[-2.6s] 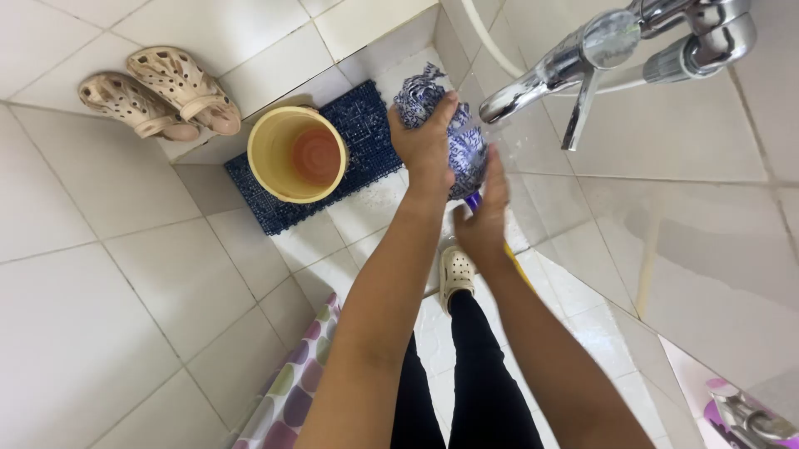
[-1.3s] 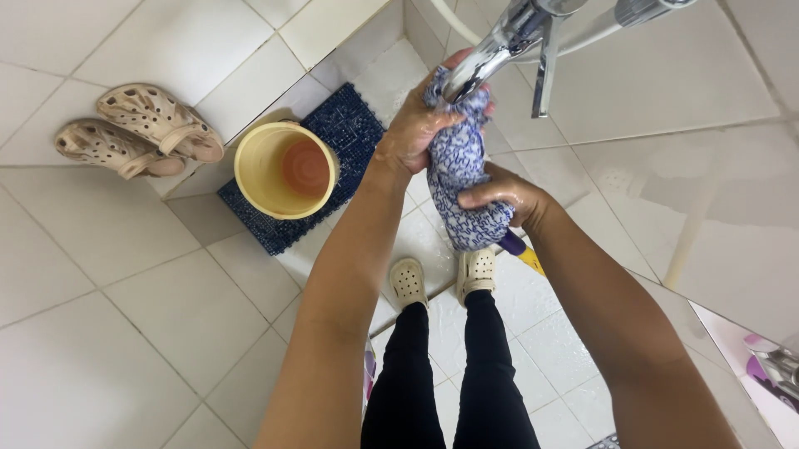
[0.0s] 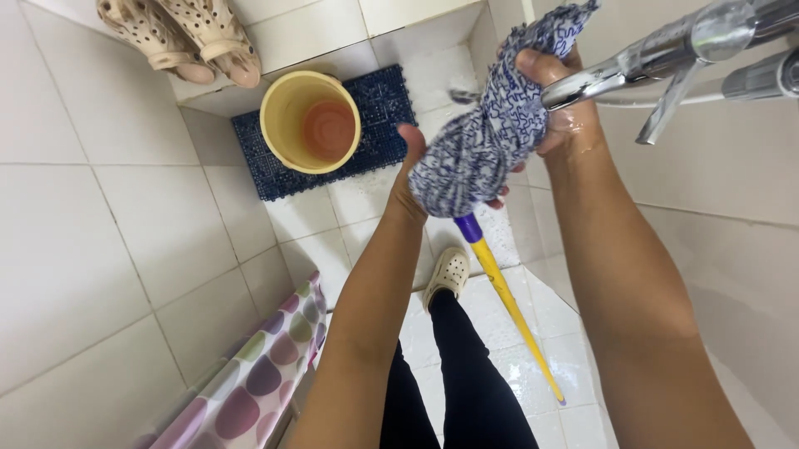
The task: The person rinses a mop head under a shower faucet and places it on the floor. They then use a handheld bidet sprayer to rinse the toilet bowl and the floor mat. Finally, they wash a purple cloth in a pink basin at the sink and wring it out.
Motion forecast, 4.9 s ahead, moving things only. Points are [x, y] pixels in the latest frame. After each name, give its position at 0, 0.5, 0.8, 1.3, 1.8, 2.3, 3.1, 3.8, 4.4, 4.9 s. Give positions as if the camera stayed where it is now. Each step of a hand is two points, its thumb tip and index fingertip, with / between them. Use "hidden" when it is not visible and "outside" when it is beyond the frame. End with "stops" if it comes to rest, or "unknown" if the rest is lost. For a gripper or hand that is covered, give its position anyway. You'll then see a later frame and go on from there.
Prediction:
mop with yellow handle and blue-white head: [468, 162] [500, 198] [497, 203] [489, 193] [486, 219] [487, 255] [459, 233] [480, 239] [432, 201] [452, 291]
chrome shower faucet lever: [672, 95] [672, 95] [672, 95] [672, 95] [672, 95] [672, 95] [672, 95] [682, 12] [665, 38] [665, 38]
left hand: [394, 128]/[507, 129] [528, 189]/[525, 181] [516, 186]/[509, 175] [512, 171]/[512, 164] [509, 190]/[498, 177] [501, 215]/[495, 205] [453, 198]/[468, 198] [622, 42]/outside [644, 383]/[658, 356] outside
right hand: [523, 60]/[529, 35] [464, 139]/[466, 99] [455, 142]/[462, 111] [455, 80]/[472, 91] [451, 123]/[468, 124] [436, 162]/[456, 153] [477, 342]/[501, 331] [528, 401]/[547, 398] [494, 367]/[519, 355] [502, 378]/[514, 372]

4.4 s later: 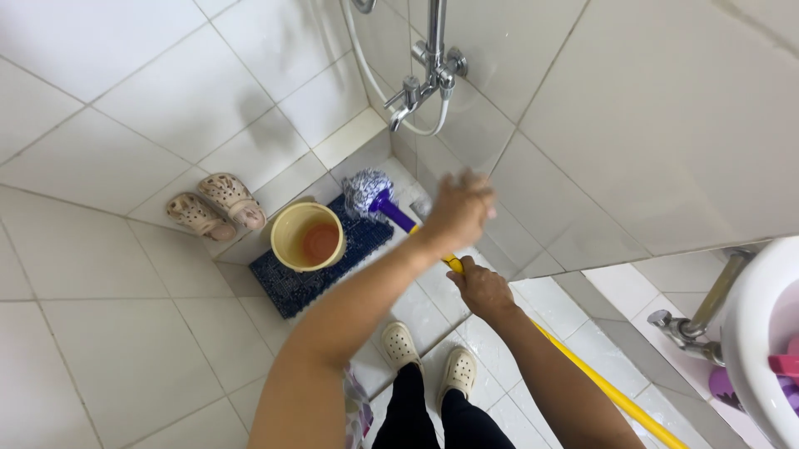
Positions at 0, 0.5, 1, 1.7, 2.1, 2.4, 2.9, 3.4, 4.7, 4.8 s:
mop with yellow handle and blue-white head: [371, 196] [404, 238] [422, 271] [437, 272] [408, 266] [404, 251] [365, 197] [325, 159] stops
left hand: [491, 213]/[491, 200] [587, 311]/[587, 299] [631, 317]/[649, 291] [475, 241]/[480, 232] [425, 213]/[419, 200] [368, 168]/[358, 155] [263, 102]/[238, 72] [233, 81]/[223, 71] [233, 64]/[223, 59] [243, 84]/[239, 79]
right hand: [450, 275]/[464, 266] [468, 293]/[476, 289] [477, 303]/[484, 297] [438, 261]/[435, 256] [413, 227]/[421, 203] [373, 192]/[375, 181] [291, 108]/[301, 92] [245, 57]/[253, 39] [257, 53]/[265, 37] [269, 69]/[276, 70]

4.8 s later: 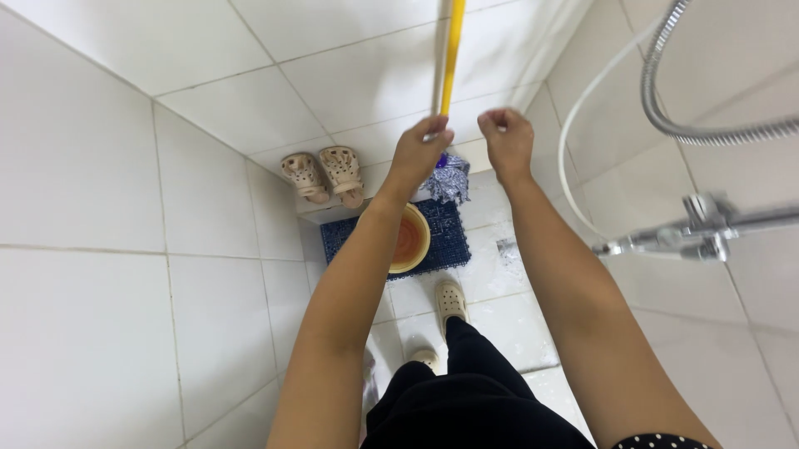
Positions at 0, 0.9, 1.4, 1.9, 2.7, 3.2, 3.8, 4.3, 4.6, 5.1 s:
left hand: [452, 131]/[445, 115] outside outside outside outside outside outside outside outside outside
right hand: [481, 117]/[485, 118] outside outside outside outside outside outside outside outside outside

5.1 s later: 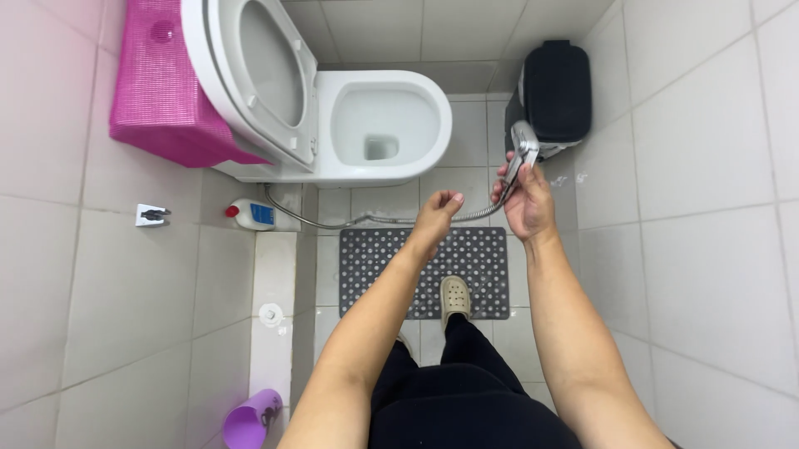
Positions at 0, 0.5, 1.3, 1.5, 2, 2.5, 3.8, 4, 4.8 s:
chrome handheld bidet sprayer with hose: [521, 152] [579, 83] [570, 124] [564, 146] [532, 165] [534, 155] [523, 16] outside outside
left hand: [461, 194]/[459, 196] [496, 156]/[490, 153] [514, 186]/[507, 187] [516, 190]/[509, 192] [517, 166]/[519, 172] [507, 179]/[507, 185] [468, 114]/[468, 118] [449, 93]/[450, 100] [510, 45]/[511, 53]
right hand: [529, 165]/[512, 155] [580, 101]/[558, 97] [573, 133]/[554, 129] [546, 159]/[543, 150] [523, 183]/[511, 174] [528, 163]/[518, 168] [520, 20]/[513, 26] outside outside

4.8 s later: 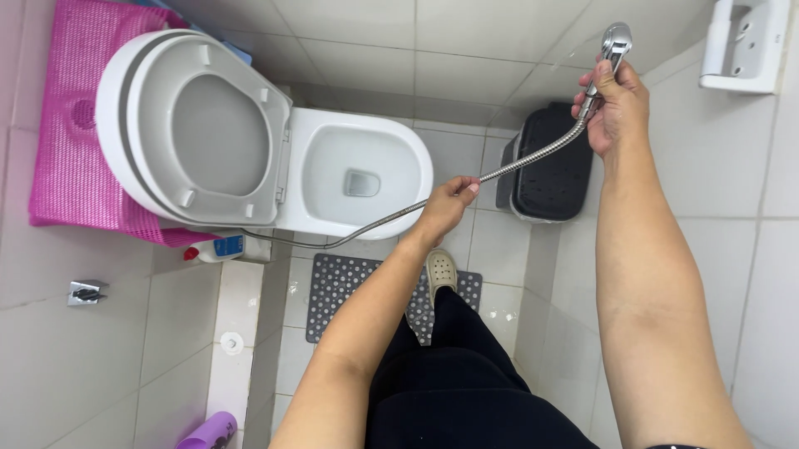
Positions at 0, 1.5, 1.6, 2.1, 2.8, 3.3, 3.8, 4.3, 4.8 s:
chrome handheld bidet sprayer with hose: [611, 57] [624, 184] [613, 195] [512, 118] [347, 6] [317, 11] [319, 33] outside [338, 19]
left hand: [476, 186]/[479, 186] [522, 199]/[523, 198] [517, 199]/[519, 199] [462, 190]/[464, 188] [368, 183]/[373, 179] [358, 186]/[362, 180] [357, 158]/[360, 152] [352, 168]/[356, 165] [365, 177]/[369, 174]
right hand: [602, 60]/[596, 59] [627, 183]/[614, 181] [616, 190]/[603, 193] [511, 119]/[504, 125] [339, 13]/[340, 19] [314, 17]/[314, 25] [321, 42]/[314, 42] outside/[287, 11] [338, 23]/[335, 33]

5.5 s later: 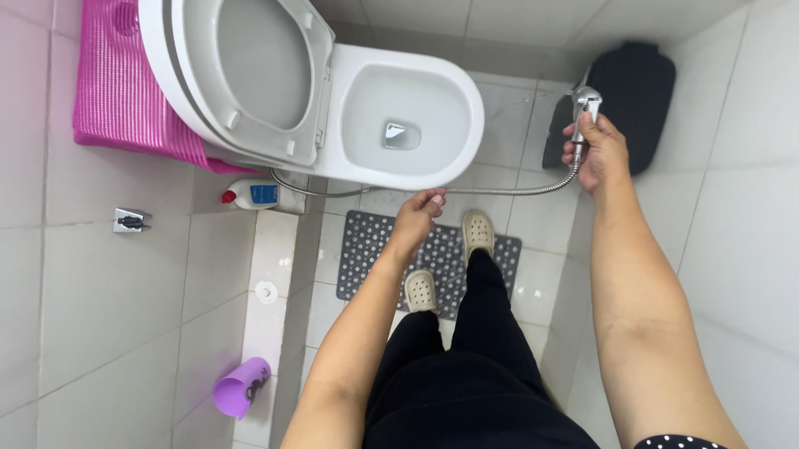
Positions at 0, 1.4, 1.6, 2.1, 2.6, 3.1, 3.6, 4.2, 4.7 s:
chrome handheld bidet sprayer with hose: [584, 114] [664, 373] [656, 358] [507, 308] [370, 330] [294, 307] [276, 285] [370, 309] [456, 349]
left hand: [440, 199]/[445, 195] [542, 366]/[546, 361] [535, 369]/[539, 362] [478, 351]/[481, 341] [357, 322]/[369, 320] [287, 314]/[294, 303] [290, 320]/[296, 307] [323, 324]/[330, 311] [381, 357]/[387, 345]
right hand: [585, 112]/[577, 115] [666, 370]/[654, 364] [662, 360]/[646, 351] [502, 330]/[509, 301] [371, 350]/[374, 319] [292, 325]/[301, 297] [275, 308]/[284, 277] [359, 323]/[374, 304] [441, 355]/[455, 342]

